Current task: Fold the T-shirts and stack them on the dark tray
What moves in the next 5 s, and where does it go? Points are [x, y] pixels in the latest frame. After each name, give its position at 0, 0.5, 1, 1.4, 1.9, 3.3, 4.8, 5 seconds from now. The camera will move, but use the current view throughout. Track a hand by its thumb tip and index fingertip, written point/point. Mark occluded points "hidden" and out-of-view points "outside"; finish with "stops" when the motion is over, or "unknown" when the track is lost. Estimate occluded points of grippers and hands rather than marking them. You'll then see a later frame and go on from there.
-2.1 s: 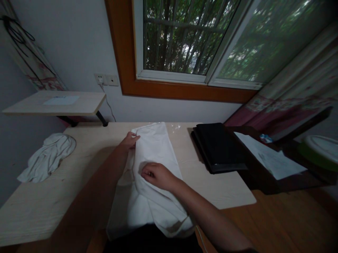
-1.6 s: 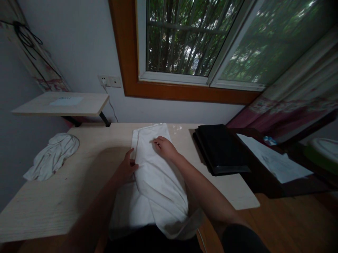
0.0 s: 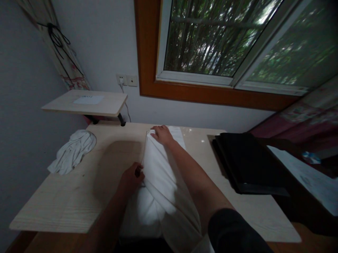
white T-shirt: [161, 179] [159, 180] [161, 180] [161, 180] [162, 182] [167, 176] [169, 171] [169, 167]
left hand: [141, 173]/[142, 169] [139, 173]/[139, 168] [139, 173]/[141, 166] [138, 172]/[142, 165] [139, 173]/[144, 166] [152, 148]/[155, 144] [156, 159]/[161, 152] [157, 154]/[162, 148]
right hand: [152, 135]/[152, 129] [155, 129]/[154, 124] [161, 134]/[161, 133] [165, 138]/[165, 132] [168, 139]/[167, 134] [186, 140]/[184, 136] [183, 153]/[180, 147] [182, 148]/[179, 143]

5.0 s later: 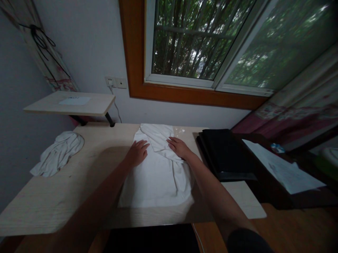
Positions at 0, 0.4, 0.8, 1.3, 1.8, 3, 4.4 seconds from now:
white T-shirt: [157, 163] [158, 164] [162, 168] [158, 165] [155, 167] [156, 169] [155, 166]
left hand: [145, 152]/[150, 146] [146, 154]/[151, 147] [163, 163]/[166, 146] [149, 170]/[153, 172] [135, 179]/[143, 180] [118, 214]/[122, 216] [125, 187]/[128, 178]
right hand: [169, 145]/[167, 141] [182, 155]/[182, 150] [191, 161]/[193, 161] [167, 191]/[167, 182] [175, 196]/[172, 187] [191, 213]/[185, 212] [181, 180]/[180, 174]

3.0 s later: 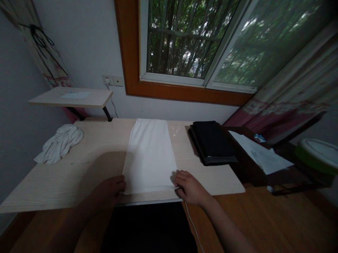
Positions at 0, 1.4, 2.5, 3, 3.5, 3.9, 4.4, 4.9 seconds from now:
left hand: [117, 192]/[121, 194] [123, 172]/[126, 165] [126, 148]/[127, 148] [130, 140]/[129, 142] [127, 141]/[128, 138] [144, 146]/[146, 139] [131, 145]/[132, 138] [126, 152]/[127, 150]
right hand: [181, 189]/[176, 188] [173, 165]/[173, 160] [164, 158]/[160, 156] [161, 158]/[158, 155] [161, 159]/[158, 154] [161, 160]/[158, 155] [164, 157]/[162, 153] [170, 155]/[168, 154]

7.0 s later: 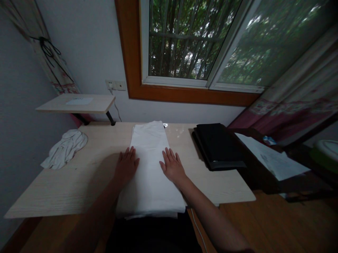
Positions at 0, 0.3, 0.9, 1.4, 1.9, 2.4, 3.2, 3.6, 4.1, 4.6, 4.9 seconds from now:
left hand: [138, 160]/[137, 150] [137, 167]/[134, 159] [143, 142]/[142, 135] [141, 140]/[140, 133] [140, 140]/[139, 133] [140, 140]/[139, 133] [139, 139]/[140, 134] [140, 140]/[140, 134] [144, 163]/[147, 154] [129, 160]/[133, 151] [129, 153]/[133, 145]
right hand: [161, 162]/[163, 152] [162, 170]/[163, 158] [162, 170]/[163, 158] [154, 159]/[154, 149] [145, 138]/[147, 131] [159, 134]/[160, 129] [161, 158]/[160, 148] [161, 167]/[160, 156] [161, 167]/[160, 156] [161, 164]/[160, 153] [159, 156]/[160, 146]

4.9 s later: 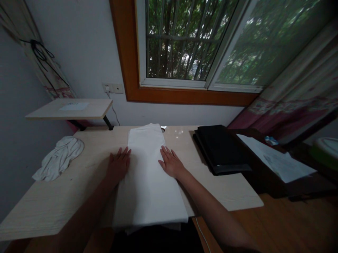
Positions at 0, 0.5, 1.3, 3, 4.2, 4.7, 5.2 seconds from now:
white T-shirt: [148, 171] [148, 171] [149, 172] [149, 176] [151, 181] [151, 177] [150, 183]
left hand: [128, 159]/[132, 151] [132, 146]/[135, 140] [131, 145]/[134, 139] unknown
right hand: [160, 161]/[160, 150] [159, 147]/[161, 139] [161, 139]/[162, 133] [177, 169]/[178, 172] [178, 184]/[168, 174] [170, 155]/[170, 156] [171, 169]/[168, 160]

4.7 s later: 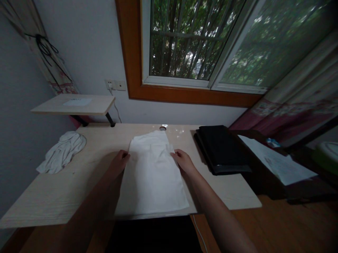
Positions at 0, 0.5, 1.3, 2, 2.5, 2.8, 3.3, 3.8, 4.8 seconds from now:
white T-shirt: [152, 174] [150, 180] [149, 180] [148, 175] [148, 172] [148, 171] [148, 173] [151, 156] [150, 153]
left hand: [131, 154]/[129, 155] [130, 173]/[126, 156] [124, 151]/[118, 140] [128, 147]/[123, 137] [128, 145]/[123, 135] [137, 165]/[142, 156] [135, 193]/[141, 179] [138, 169]/[143, 160] [123, 171]/[120, 161]
right hand: [171, 153]/[170, 154] [171, 167]/[169, 158] [172, 148]/[168, 148] [165, 143]/[164, 141] [165, 142]/[164, 135] [162, 156]/[159, 149] [166, 178]/[164, 165] [165, 160]/[163, 150] [173, 172]/[172, 163]

